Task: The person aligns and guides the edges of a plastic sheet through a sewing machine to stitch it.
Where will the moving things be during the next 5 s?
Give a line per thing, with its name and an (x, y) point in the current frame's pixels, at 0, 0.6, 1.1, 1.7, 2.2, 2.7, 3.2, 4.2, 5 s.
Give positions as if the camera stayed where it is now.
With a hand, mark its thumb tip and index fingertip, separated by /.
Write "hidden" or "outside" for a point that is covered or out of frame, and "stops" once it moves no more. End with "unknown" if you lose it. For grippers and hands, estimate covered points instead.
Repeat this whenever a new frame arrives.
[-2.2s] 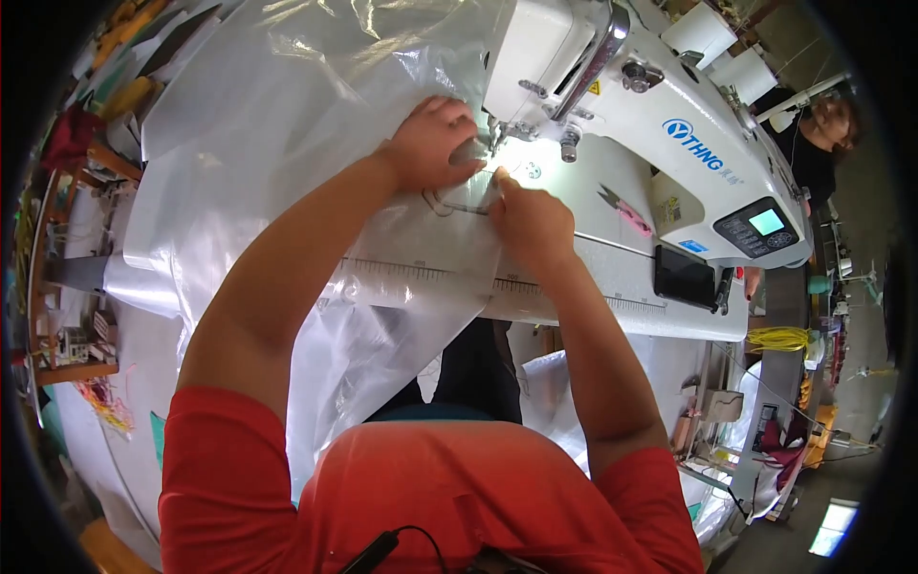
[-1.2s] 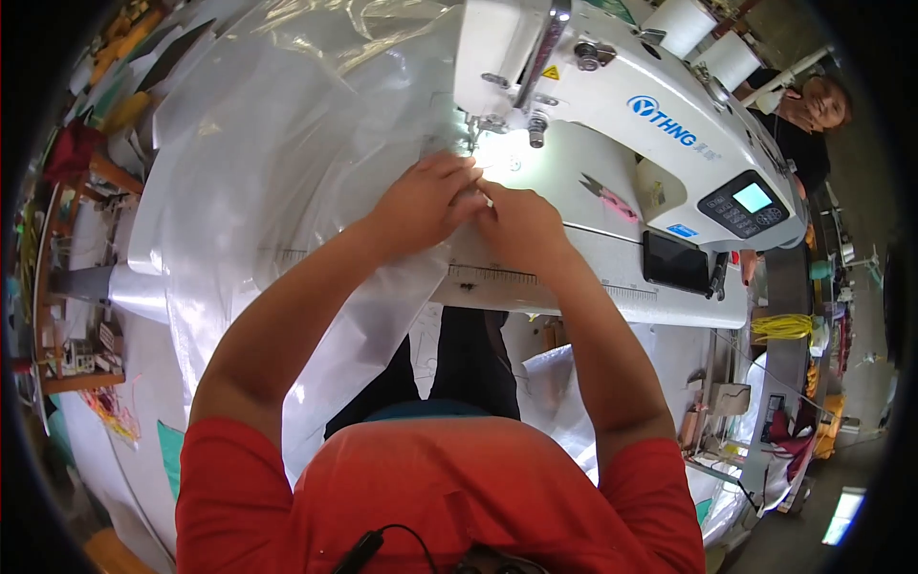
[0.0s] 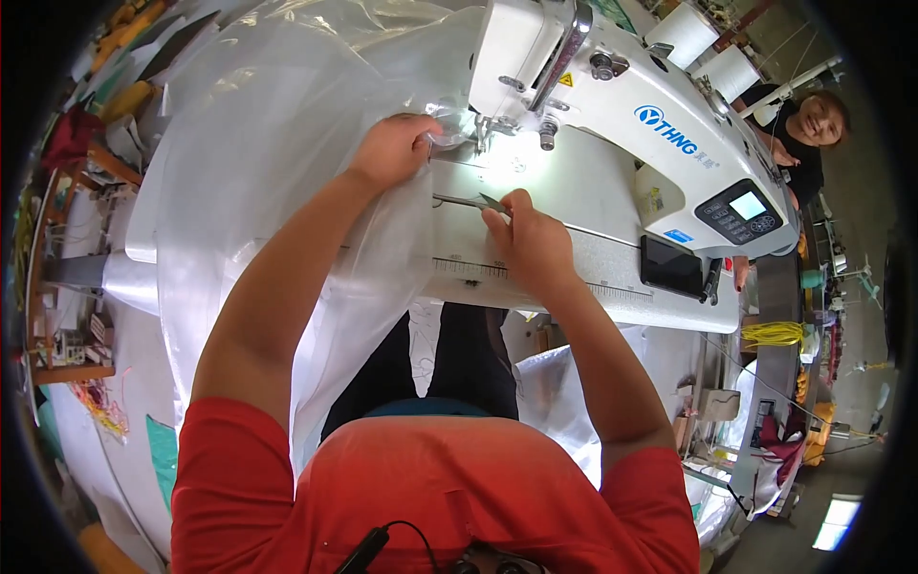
large translucent plastic sheet: (294, 194) (286, 190) (285, 132) (275, 115) (222, 132) (151, 277) (145, 246) (111, 250) (131, 267)
pink thread snips: (498, 207) (486, 144) (580, 195) (600, 200) stops
left hand: (421, 140)/(437, 131) (401, 175)/(414, 162) (381, 214)/(393, 182) (364, 221)/(366, 205) (170, 437)/(181, 422) (90, 469)/(89, 460) (221, 229)/(201, 196) (220, 98)/(209, 65) (127, 403)/(131, 388)
right hand: (497, 212)/(512, 212) (487, 175)/(494, 163) (570, 201)/(583, 193) (590, 210)/(597, 199) (591, 207)/(597, 195) (596, 209)/(603, 193) stops

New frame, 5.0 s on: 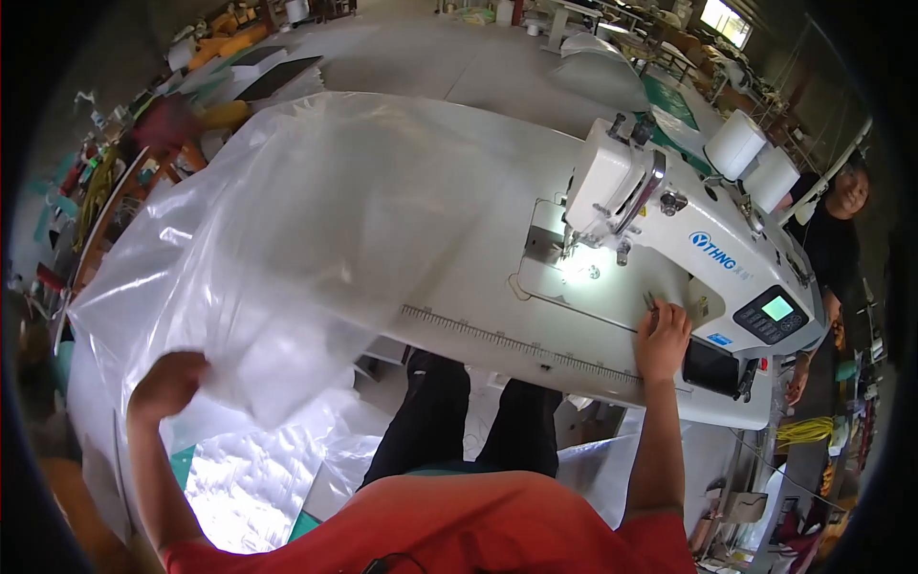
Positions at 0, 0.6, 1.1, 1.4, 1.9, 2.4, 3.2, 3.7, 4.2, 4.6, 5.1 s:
large translucent plastic sheet: (237, 273) (250, 334) (304, 280) (335, 242) (330, 221) (327, 215) hidden hidden (318, 213) stops
left hand: (193, 385)/(202, 374) (296, 240)/(284, 207) (447, 206)/(429, 171) (445, 181)/(427, 153) (442, 169)/(422, 143) (440, 168)/(421, 143) unknown
right hand: (652, 315)/(660, 302) (481, 342)/(489, 306) (469, 345)/(481, 305) (459, 346)/(477, 304) (463, 352)/(477, 312) (463, 353)/(475, 313) (466, 335)/(477, 290) (405, 355)/(432, 201) (497, 339)/(511, 344) (536, 332)/(555, 349) (536, 336)/(554, 347)

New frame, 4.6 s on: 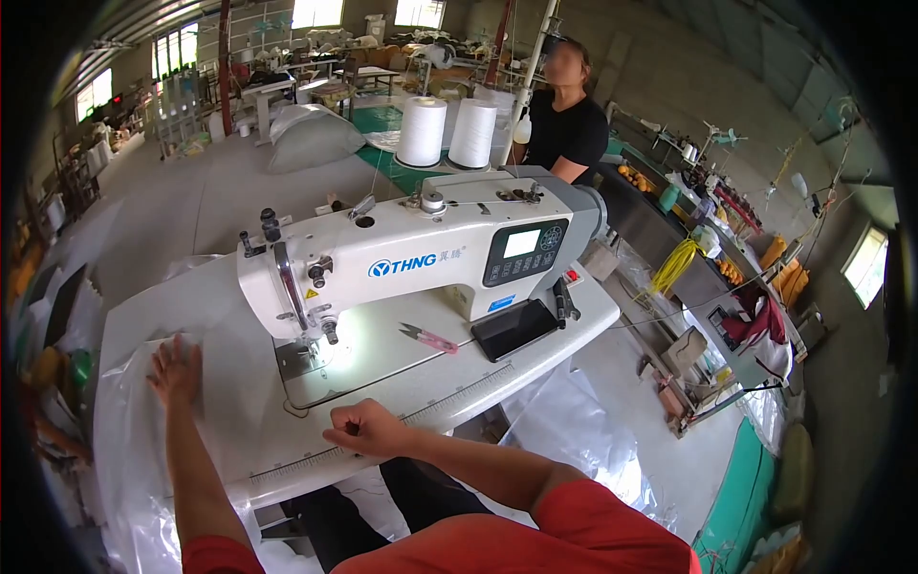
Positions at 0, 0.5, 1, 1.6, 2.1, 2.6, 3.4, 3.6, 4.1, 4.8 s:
large translucent plastic sheet: (148, 445) (149, 443) (149, 445) (148, 447) (148, 447) (148, 448) (152, 460) (152, 465) (153, 478) (155, 494)
right hand: (328, 436)/(354, 435) (329, 440)/(352, 435) (328, 440)/(347, 437) (328, 441)/(343, 436) (328, 441)/(343, 438) (719, 247)/(709, 259) (413, 508)/(411, 467) (414, 507)/(411, 466) unknown

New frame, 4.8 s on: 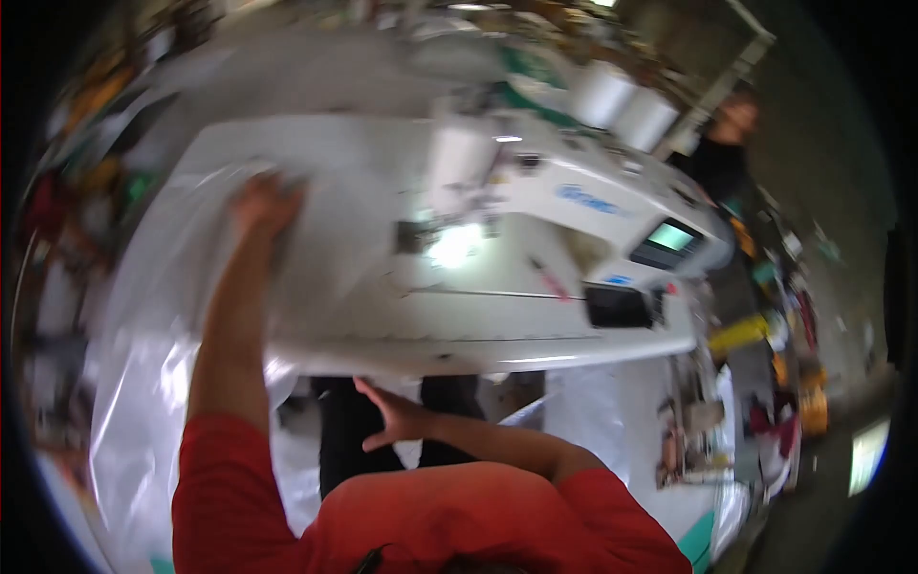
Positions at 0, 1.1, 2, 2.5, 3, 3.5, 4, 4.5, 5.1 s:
large translucent plastic sheet: (172, 323) (275, 256) (258, 283) (269, 281) (260, 294) (253, 306) (262, 321) (249, 316) (235, 324)
left hand: (297, 193)/(275, 176) (192, 222)/(189, 196) (200, 241)/(183, 215) unknown
right hand: (369, 446)/(360, 377) (393, 338)/(362, 352) (305, 429)/(284, 432) (341, 437)/(295, 411) (375, 479)/(361, 460) (355, 469)/(355, 457) (372, 428)/(362, 433) (351, 468)/(352, 450) (323, 467)/(331, 472)

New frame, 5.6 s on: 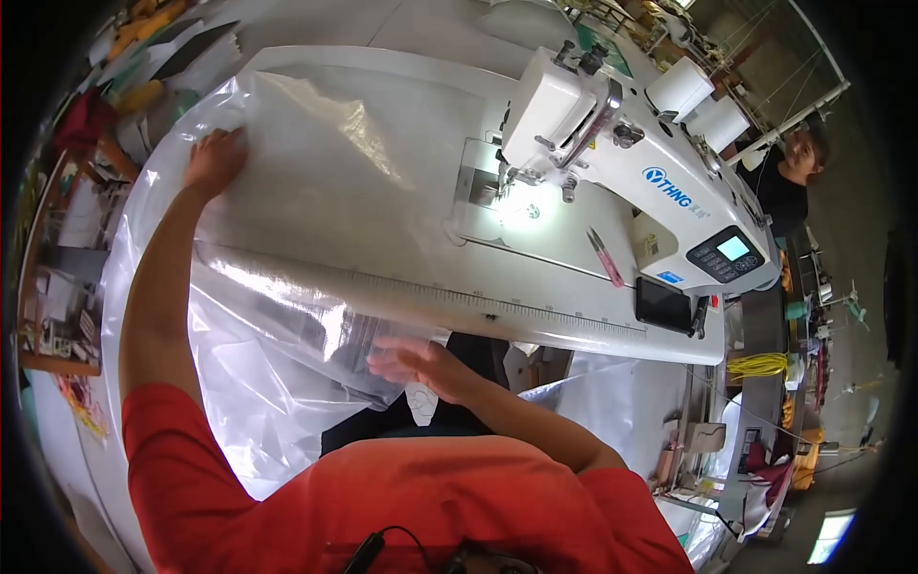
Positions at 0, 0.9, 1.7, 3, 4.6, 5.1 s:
large translucent plastic sheet: (251, 287) (230, 242) hidden hidden hidden hidden
left hand: (242, 152)/(238, 127) (414, 180)/(413, 139) unknown
right hand: (405, 355)/(376, 349) (395, 386)/(375, 413) (464, 416)/(482, 376) (463, 415)/(481, 376) (575, 341)/(605, 322) (577, 342)/(607, 321)

